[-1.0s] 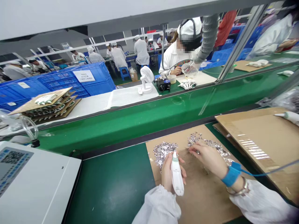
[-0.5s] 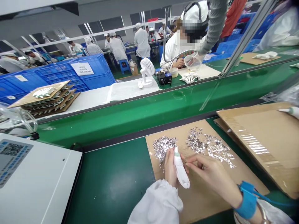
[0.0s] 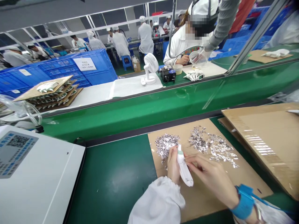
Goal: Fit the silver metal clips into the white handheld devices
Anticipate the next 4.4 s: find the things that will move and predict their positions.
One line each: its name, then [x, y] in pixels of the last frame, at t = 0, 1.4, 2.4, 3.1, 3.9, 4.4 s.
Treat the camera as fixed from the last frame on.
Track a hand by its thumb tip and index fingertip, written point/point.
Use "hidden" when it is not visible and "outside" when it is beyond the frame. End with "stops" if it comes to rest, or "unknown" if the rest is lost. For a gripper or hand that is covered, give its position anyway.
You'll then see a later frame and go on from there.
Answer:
white handheld device with green band: [184, 167] [171, 160] [177, 164] [179, 165] [184, 167] [189, 170]
metal tool with pale yellow handle: hidden hidden hidden [211, 168] [215, 159] [215, 160]
small silver metal clip: hidden [180, 146] [175, 158] hidden hidden hidden
left hand: [176, 147]/[180, 149] [163, 142]/[173, 149] [171, 145]/[173, 147] [173, 145]/[178, 148] [178, 147]/[181, 149] [182, 149]/[185, 152]
right hand: [189, 164]/[186, 165] [184, 147]/[183, 149] [179, 159]/[176, 162] [194, 145]/[193, 146] [246, 133]/[247, 151] [244, 126]/[239, 148]

